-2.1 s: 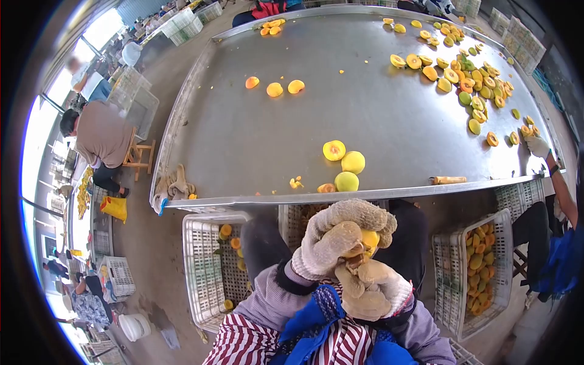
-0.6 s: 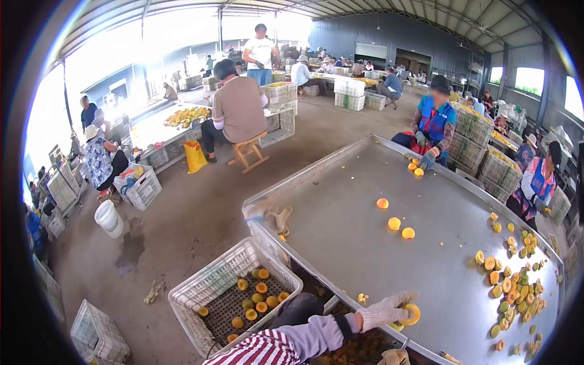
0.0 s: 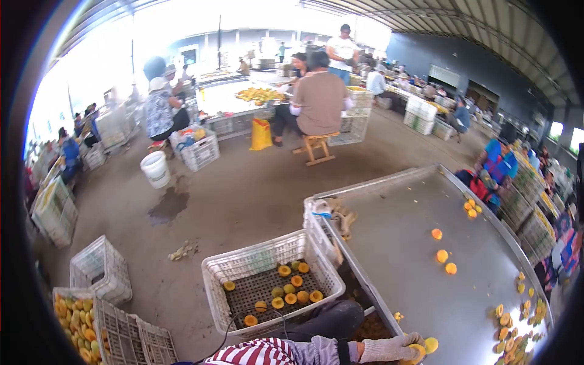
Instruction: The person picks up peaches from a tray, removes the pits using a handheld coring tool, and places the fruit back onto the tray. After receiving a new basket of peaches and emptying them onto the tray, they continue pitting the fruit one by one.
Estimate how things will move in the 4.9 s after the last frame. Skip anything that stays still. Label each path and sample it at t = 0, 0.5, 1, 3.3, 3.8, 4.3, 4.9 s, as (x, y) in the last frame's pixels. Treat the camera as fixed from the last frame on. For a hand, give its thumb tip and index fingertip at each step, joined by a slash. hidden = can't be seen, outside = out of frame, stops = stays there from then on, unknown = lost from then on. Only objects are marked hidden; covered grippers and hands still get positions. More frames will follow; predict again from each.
metal loop coring tool with wooden handle: hidden hidden (393, 357) hidden hidden (446, 361) (447, 362)
yellow peach half with red center: (412, 354) (397, 339) (405, 338) hidden hidden hidden hidden
left hand: (423, 354)/(426, 350) (407, 338)/(410, 335) (410, 326)/(416, 329) unknown
right hand: (405, 363)/outside (399, 355)/(394, 358) (379, 362)/outside unknown

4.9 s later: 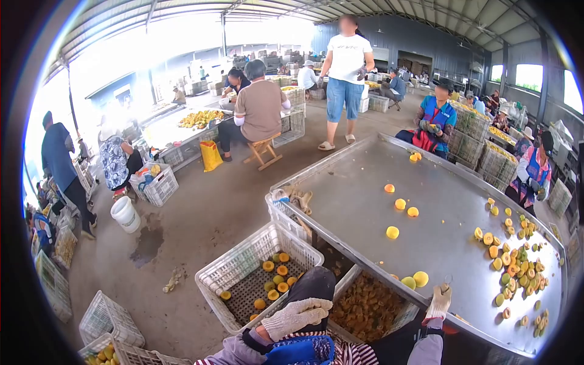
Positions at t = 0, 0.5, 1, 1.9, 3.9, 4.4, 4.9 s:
orange peach half: (400, 204) (400, 204) (400, 204) (410, 200) (392, 267) stops
yellow peach half with red blush: (412, 212) (412, 212) (412, 212) (412, 212) hidden (306, 242) (302, 236)
left hand: (323, 310)/(329, 305) (341, 301)/(349, 294) (400, 246)/(400, 237) (418, 202)/(412, 195) unknown

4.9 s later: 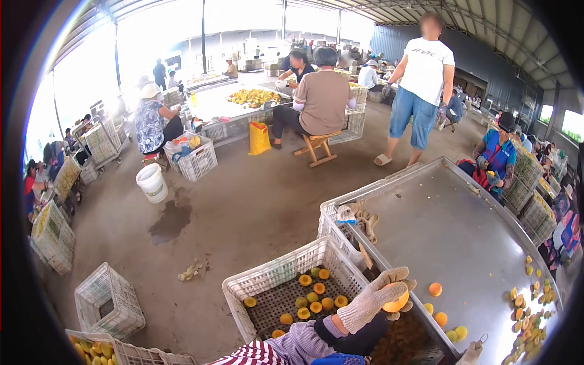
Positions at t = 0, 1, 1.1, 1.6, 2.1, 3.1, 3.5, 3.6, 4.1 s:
metal loop coring tool with wooden handle: (479, 343) (437, 349) (438, 347) (439, 348) (445, 345) (438, 356) (446, 356) stops
yellow peach half with red blush: (395, 299) (446, 330) (446, 331) (456, 330) (453, 328) (452, 341) (460, 339) (458, 339) (453, 342)
left hand: (402, 281)/(404, 273) (448, 313)/(456, 313) (450, 314)/(458, 314) (463, 318)/(462, 314) (461, 309)/(464, 315) (473, 319)/(464, 331) (474, 333)/(473, 325) (472, 332)/(470, 323) (465, 329)/(465, 328)
right hand: (472, 343)/(474, 342) (428, 358)/(434, 353) (428, 355)/(436, 350) (432, 349)/(429, 346) (437, 351)/(443, 350) (430, 361)/(432, 357) (436, 360)/(441, 357) stops

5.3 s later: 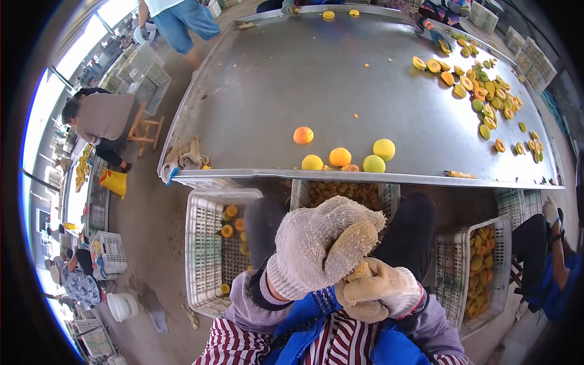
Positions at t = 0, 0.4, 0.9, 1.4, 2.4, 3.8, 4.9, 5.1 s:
metal loop coring tool with wooden handle: (360, 271) (361, 292) (374, 278) (364, 210) (363, 212) (374, 214) (368, 226) (371, 231)
red-orange peach half: (303, 135) (303, 135) (303, 135) (303, 135) (360, 192) hidden hidden hidden
yellow peach half with red blush: hidden (376, 281) (365, 266) hidden hidden hidden hidden hidden
yellow peach half: (312, 163) (312, 163) (312, 163) (312, 163) (312, 163) (315, 151) (370, 197) (374, 204)
left hand: (370, 234)/(371, 220) (388, 268)/(395, 258) (354, 228)/(378, 235) (300, 152)/(294, 133) (348, 154)/(373, 170) (321, 157)/(312, 141) (358, 161)/(380, 173) (374, 173)/(389, 183)
right hand: (344, 284)/(345, 295) (357, 309)/(345, 313) (369, 303)/(356, 304) (354, 224)/(360, 224) (349, 224)/(358, 214) (362, 228)/(367, 233) (352, 239)/(358, 231) (352, 247)/(353, 248)

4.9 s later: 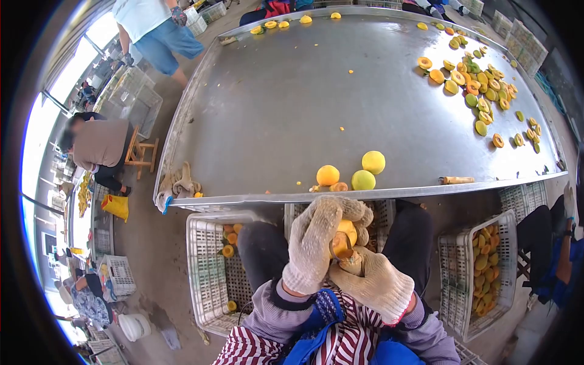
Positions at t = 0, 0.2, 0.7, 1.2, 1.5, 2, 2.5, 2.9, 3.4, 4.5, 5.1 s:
metal loop coring tool with wooden handle: (349, 258) (352, 264) (354, 269) (357, 273) (364, 257) (369, 242) (355, 238) (356, 258) hidden (357, 243) (379, 235)
orange peach half: (328, 175) (328, 175) (328, 175) (328, 175) (328, 175) (330, 163) (348, 216) (355, 235) hidden (299, 213) hidden
yellow peach half: (344, 236) (349, 242) (330, 233) (315, 224) hidden hidden hidden hidden hidden hidden hidden
left hand: (324, 205)/(354, 210) (344, 215)/(364, 220) (375, 274)/(375, 253) (296, 193)/(318, 198) (248, 200)/(238, 185) (333, 176)/(333, 159) (329, 191)/(352, 188) (335, 209)/(362, 210) (382, 271)/(388, 248) (276, 191)/(299, 188) (379, 182)/(376, 160)
right hand: (331, 273)/(339, 264) (331, 283)/(335, 280) (350, 302)/(348, 307) (351, 297)/(356, 304) (358, 278)/(362, 287) (355, 261)/(361, 263) (342, 252)/(350, 242) (336, 276)/(338, 278) (361, 305)/(356, 307) (345, 262)/(354, 263) (362, 250)/(368, 253)

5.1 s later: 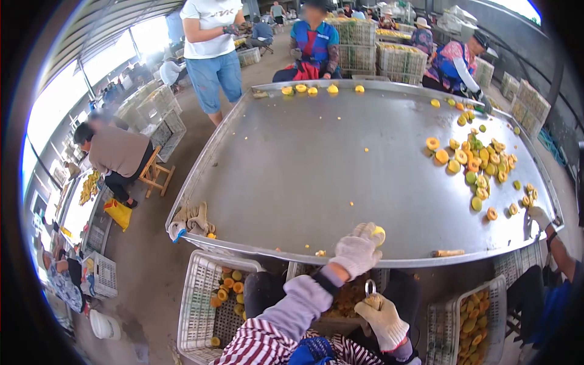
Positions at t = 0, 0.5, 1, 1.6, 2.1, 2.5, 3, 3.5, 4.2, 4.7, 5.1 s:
metal loop coring tool with wooden handle: (371, 296) (371, 301) (353, 305) (349, 305) (353, 300) (344, 303) (343, 299) (341, 301) (348, 323) (350, 324) (361, 315)
large pale yellow peach half: (377, 235) (363, 232) (369, 224) (362, 218) (355, 213) (293, 216) (313, 261) (334, 287) (347, 299) (356, 308) hidden
left hand: (377, 254)/(377, 235) (360, 236)/(363, 227) (372, 239)/(376, 222) (362, 236)/(364, 222) (356, 216)/(355, 206) (268, 209)/(298, 202) (295, 244)/(319, 240) (314, 275)/(337, 259) (351, 291)/(356, 284) (346, 286)/(370, 288) (261, 265)/(259, 260)
right hand: (356, 306)/(360, 309) (355, 308)/(362, 315) (340, 312)/(344, 315) (339, 312)/(342, 314) (339, 305)/(344, 308) (332, 315)/(338, 316) (327, 312)/(337, 310) (326, 313)/(334, 302) (328, 331)/(333, 338) (350, 341)/(344, 348) (352, 333)/(355, 339)

